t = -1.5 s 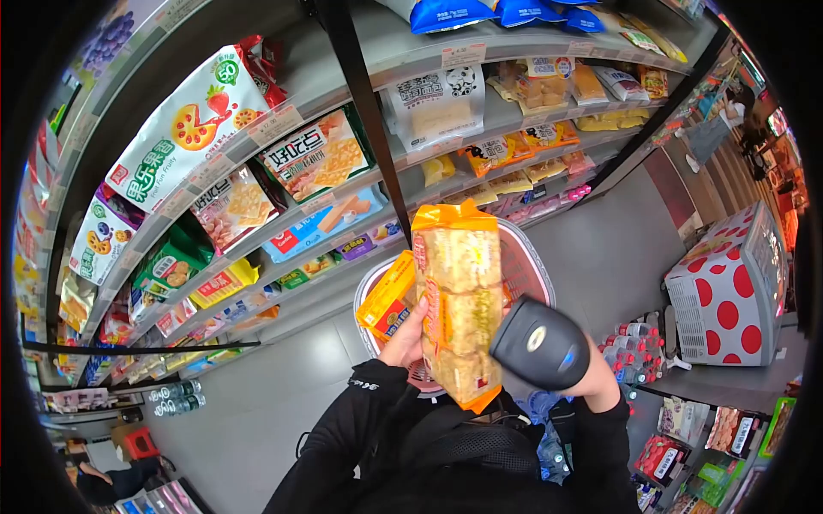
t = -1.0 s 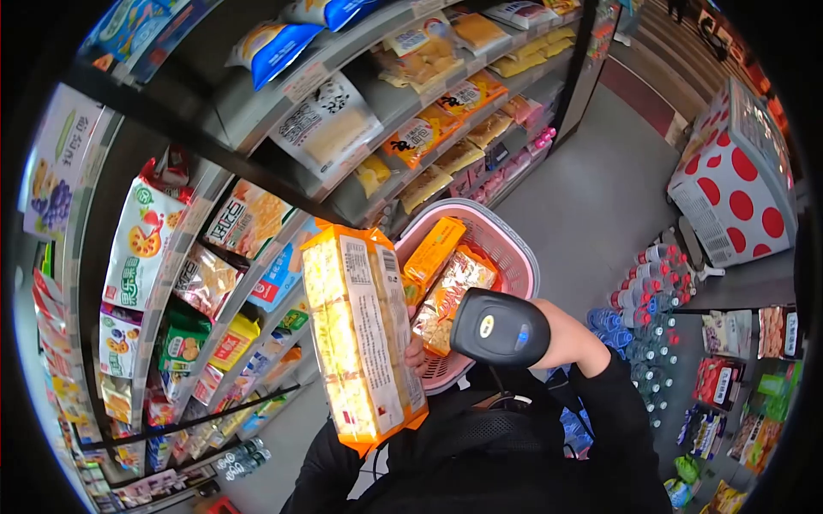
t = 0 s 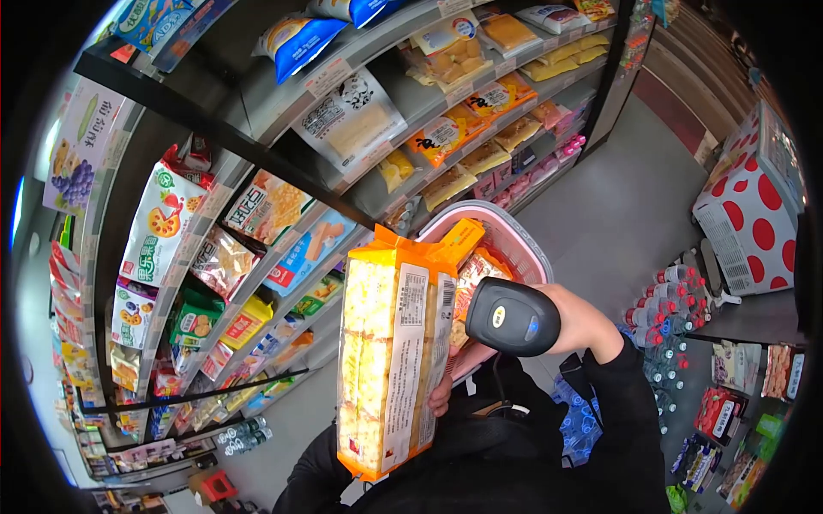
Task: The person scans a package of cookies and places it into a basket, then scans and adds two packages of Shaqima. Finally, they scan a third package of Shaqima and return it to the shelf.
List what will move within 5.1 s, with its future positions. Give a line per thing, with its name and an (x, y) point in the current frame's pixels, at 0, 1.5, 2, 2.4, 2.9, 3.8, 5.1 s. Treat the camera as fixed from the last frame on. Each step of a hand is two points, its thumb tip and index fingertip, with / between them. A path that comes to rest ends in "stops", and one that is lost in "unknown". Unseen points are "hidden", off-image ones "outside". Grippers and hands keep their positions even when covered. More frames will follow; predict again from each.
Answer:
orange Shaqima package: (392, 353) (276, 431) (270, 411) (285, 386) (307, 359) (329, 322) (325, 320)
black handheld barcode scanner: (512, 317) (274, 455) (280, 413) (308, 365) (338, 351) (342, 324) (330, 360)
left hand: (387, 344)/(462, 353) (260, 433)/(277, 422) (260, 416)/(271, 402) (282, 394)/(284, 380) (315, 372)/(301, 353) (331, 333)/(321, 316) (329, 345)/(316, 325)
right hand: (524, 349)/(510, 313) (283, 477)/(268, 445) (285, 435)/(279, 410) (312, 388)/(310, 377) (338, 368)/(340, 361) (343, 336)/(343, 320) (335, 369)/(336, 358)

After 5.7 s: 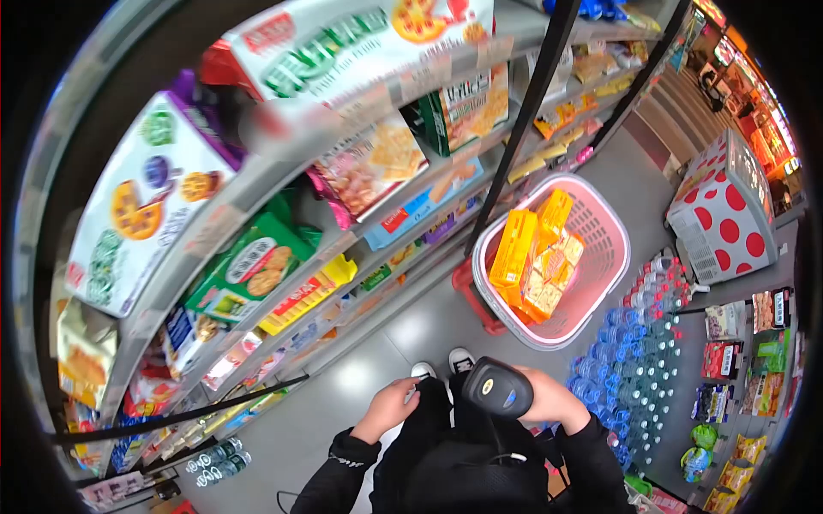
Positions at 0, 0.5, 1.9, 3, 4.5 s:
orange Shaqima package: (550, 275) (550, 275) (562, 259) (563, 262) (624, 229)
black handheld barcode scanner: (498, 388) (530, 391) (641, 280) (625, 276) (671, 257)
left hand: (418, 394)/(417, 381) (402, 392)/(402, 374) (555, 277)/(538, 257) (563, 268)/(540, 263) (625, 258)/(594, 231)
right hand: (503, 413)/(492, 378) (523, 418)/(527, 394) (643, 296)/(639, 286) (628, 292)/(623, 282) (671, 278)/(665, 256)

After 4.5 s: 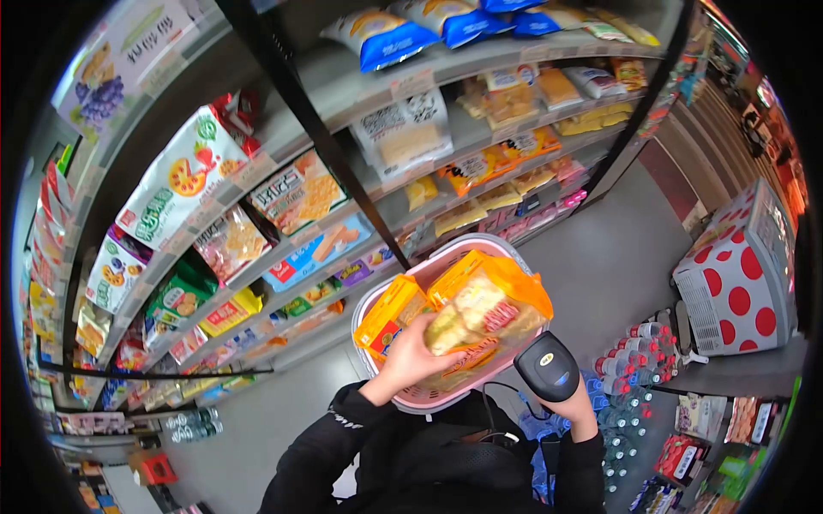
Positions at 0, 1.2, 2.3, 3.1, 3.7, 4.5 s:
orange Shaqima package: (482, 321) (424, 382) (358, 391) (255, 395) (238, 395) (261, 371)
black handheld barcode scanner: (548, 368) (529, 363) (491, 380) (255, 434) (241, 412) (306, 365)
left hand: (460, 357)/(436, 318) (396, 367)/(450, 387) (361, 407)/(400, 428) (262, 387)/(286, 387) (244, 388)/(264, 390) (278, 370)/(296, 374)
right hand: (532, 394)/(540, 364) (528, 399)/(526, 358) (488, 413)/(483, 367) (256, 456)/(251, 418) (240, 433)/(240, 408) (296, 383)/(306, 372)

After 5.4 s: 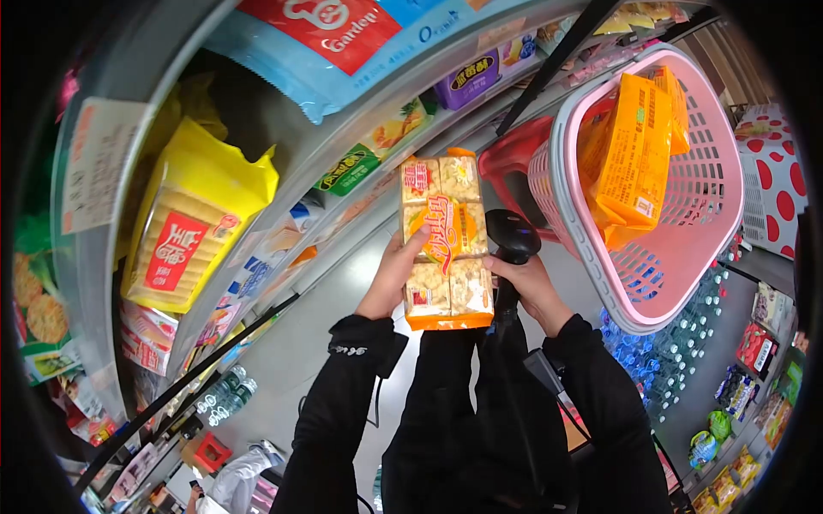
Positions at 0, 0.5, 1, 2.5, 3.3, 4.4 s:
orange Shaqima package: (445, 240) (453, 195) (455, 176) (461, 132) (444, 141) hidden
black handheld barcode scanner: (511, 238) (510, 218) (506, 202) (486, 163) (488, 119) (453, 130)
left hand: (426, 228)/(431, 225) (436, 175)/(438, 177) (433, 165)/(442, 173) (426, 137)/(429, 137) (437, 177)/(417, 158) (429, 164)/(411, 145)
right hand: (485, 261)/(491, 255) (491, 232)/(495, 235) (486, 218)/(489, 216) (468, 176)/(470, 169) (468, 131)/(470, 123) (437, 132)/(439, 128)

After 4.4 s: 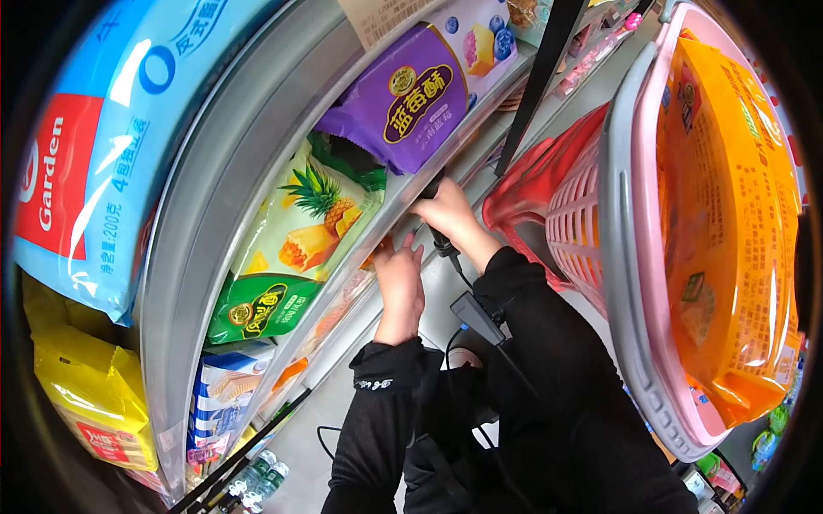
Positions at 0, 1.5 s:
left hand: (410, 248)/(383, 224) outside

